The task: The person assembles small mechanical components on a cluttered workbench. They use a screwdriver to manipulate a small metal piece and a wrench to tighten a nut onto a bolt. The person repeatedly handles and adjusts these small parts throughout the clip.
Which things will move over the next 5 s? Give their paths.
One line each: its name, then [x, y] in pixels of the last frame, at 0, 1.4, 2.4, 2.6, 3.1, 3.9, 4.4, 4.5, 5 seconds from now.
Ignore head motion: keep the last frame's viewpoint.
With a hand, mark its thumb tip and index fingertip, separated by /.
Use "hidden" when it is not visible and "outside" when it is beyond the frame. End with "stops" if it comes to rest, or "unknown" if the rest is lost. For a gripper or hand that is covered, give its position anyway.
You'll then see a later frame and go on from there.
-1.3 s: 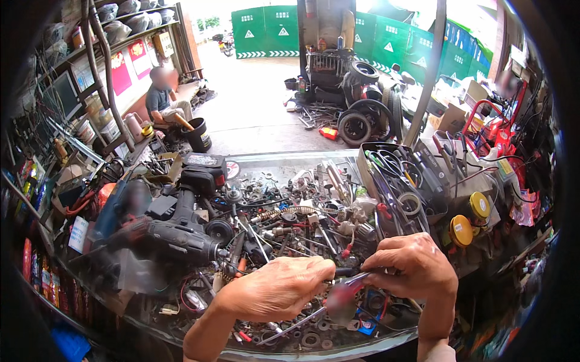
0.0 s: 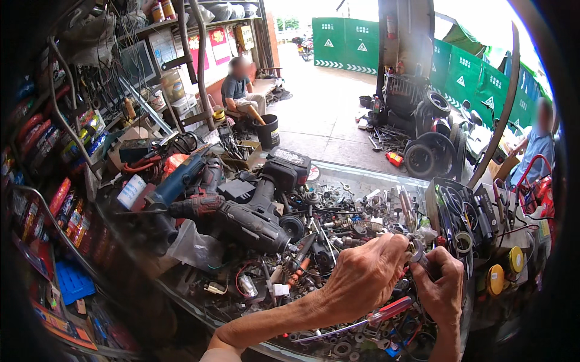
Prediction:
silver open-end wrench: [418, 252] [436, 252] [441, 254] [444, 250] [440, 267] [444, 269] [455, 265] stops
small metal bolt and nut fitting: [407, 251] [410, 265] [411, 260] [413, 258] [411, 249] [412, 249] [417, 259] [418, 260] [416, 265]
left hand: [403, 257]/[401, 247] [399, 274]/[400, 264] [403, 263]/[400, 259] [402, 259]/[402, 252] [402, 255]/[405, 239] [402, 256]/[405, 235] [403, 265]/[409, 253] [404, 266]/[410, 254] [409, 273]/[410, 261]
right hand: [415, 267]/[426, 270] [423, 262]/[420, 260] [420, 259]/[416, 257] [416, 259]/[414, 250] [412, 259]/[411, 248] [420, 259]/[413, 252] [434, 254]/[423, 248] [434, 254]/[424, 245] [428, 258]/[425, 245]

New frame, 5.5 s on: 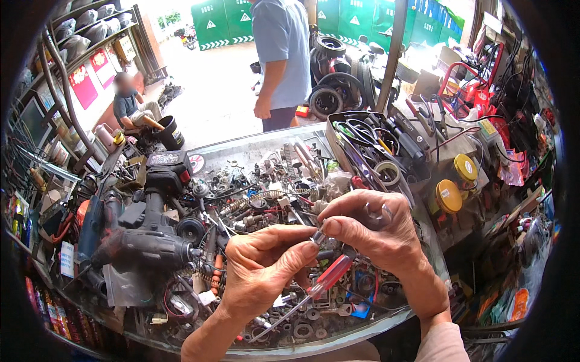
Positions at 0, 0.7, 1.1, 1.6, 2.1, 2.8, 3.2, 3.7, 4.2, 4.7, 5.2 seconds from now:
silver open-end wrench: [377, 217] [358, 227] [336, 214] [329, 197] [323, 194] [329, 228] [346, 215] [349, 209] [355, 215] [364, 211] [370, 208]
small metal bolt and nut fitting: [320, 235] [260, 193] [259, 203] [256, 207] [274, 212] [300, 229] [312, 228] [318, 234] [318, 236] [314, 222] [319, 215]
left hand: [312, 247]/[314, 231] [252, 209]/[262, 193] [268, 221]/[262, 197] [266, 210]/[267, 192] [285, 223]/[278, 194] [305, 243]/[299, 207] [312, 242]/[304, 210] [312, 245]/[322, 224] [314, 246]/[318, 222] [304, 241]/[305, 215] [315, 246]/[302, 215]
right hand: [327, 224]/[324, 218] [322, 211]/[309, 236] [313, 211]/[304, 243] [336, 214]/[334, 195] [335, 212]/[331, 193] [317, 240]/[318, 220] [326, 229]/[329, 215] [326, 224]/[331, 218] [323, 232]/[334, 223] [322, 234]/[309, 222] [325, 229]/[317, 215]

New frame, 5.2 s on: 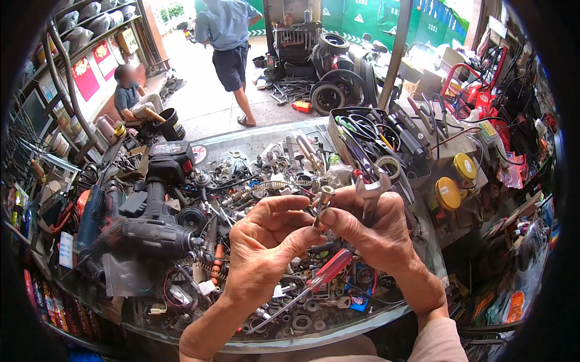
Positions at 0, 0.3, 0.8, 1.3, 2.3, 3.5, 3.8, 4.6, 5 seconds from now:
silver open-end wrench: [371, 199] [369, 202] [373, 203] [356, 194] [314, 257] stops
small metal bolt and nut fitting: [322, 204] [320, 205] [320, 212] [292, 202] [322, 217] [229, 176] [229, 181] [224, 177] [243, 183]
left hand: [317, 233]/[305, 204] [318, 231]/[312, 211] [319, 234]/[313, 216] [290, 212]/[284, 189] [317, 232]/[312, 216] [220, 196]/[225, 159] [220, 200]/[229, 171] [212, 189]/[228, 166] [241, 198]/[242, 172]
right hand: [327, 217]/[319, 204] [325, 219]/[319, 207] [327, 221]/[322, 207] [318, 219]/[314, 211] [337, 217]/[339, 217] [277, 235]/[279, 227] [275, 238]/[277, 223] [274, 239]/[277, 238] [278, 232]/[280, 224]

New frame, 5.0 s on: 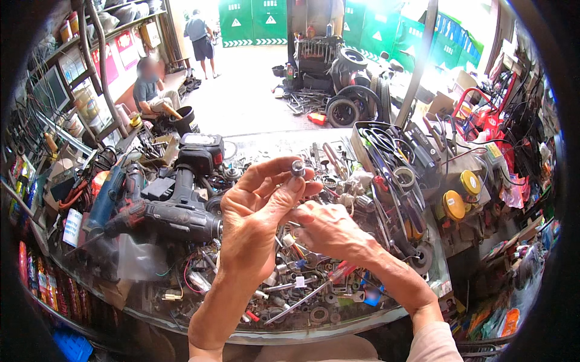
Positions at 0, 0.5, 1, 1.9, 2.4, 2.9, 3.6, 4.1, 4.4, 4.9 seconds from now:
small metal bolt and nut fitting: [298, 169] [328, 186] [334, 184] [337, 192] [338, 192] [341, 191] [334, 190] [329, 188] [310, 174] [309, 172]
left hand: [297, 181]/[296, 160] [325, 193]/[322, 179] [322, 189]/[321, 182] [319, 193]/[327, 203] [322, 194]/[326, 202] [330, 203]/[329, 199] [330, 202]/[325, 197] [328, 202]/[324, 199] [313, 189]/[310, 187] [308, 187]/[309, 184]
right hand: [304, 226]/[306, 219] [350, 185]/[335, 183] [343, 187]/[335, 177] [343, 199]/[337, 182] [343, 200]/[335, 180] [345, 200]/[339, 183] [344, 199]/[335, 184] [346, 190]/[334, 174] [357, 209]/[340, 202] [368, 202]/[347, 196]

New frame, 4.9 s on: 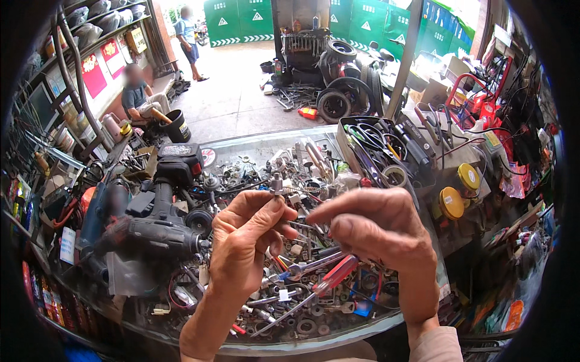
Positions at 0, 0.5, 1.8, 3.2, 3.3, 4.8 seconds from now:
small metal bolt and nut fitting: [276, 186] [309, 207] [329, 222] [322, 222] stops
left hand: [275, 203]/[278, 199] [301, 218]/[307, 214] [318, 231]/[324, 225] [314, 233]/[313, 225] stops
right hand: [339, 224]/[316, 215] [357, 167]/[344, 167] [347, 212]/[335, 197] [333, 208]/[333, 206] [334, 207]/[334, 205] [325, 204]/[337, 210]

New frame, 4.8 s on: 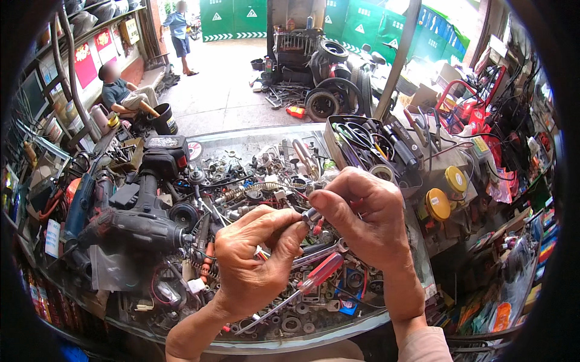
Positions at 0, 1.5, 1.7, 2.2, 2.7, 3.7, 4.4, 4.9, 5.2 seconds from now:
small metal bolt and nut fitting: [312, 215] [320, 205] [323, 203] [317, 201] [323, 206] [322, 209] [319, 209] [320, 208] [304, 208]
left hand: [302, 229]/[303, 218] [300, 219]/[308, 219] [297, 219]/[311, 220] [305, 224]/[301, 207] [307, 211]/[307, 217] [319, 232]/[321, 214] [314, 228]/[309, 212] [302, 220]/[294, 205] [304, 219]/[296, 208]
right hand: [317, 199]/[328, 206] [323, 214]/[312, 197] [329, 209]/[317, 194] [320, 202]/[313, 192] [319, 214]/[318, 199] [315, 217]/[318, 206] [310, 220]/[315, 206] [313, 219]/[316, 207] [306, 216]/[307, 202]

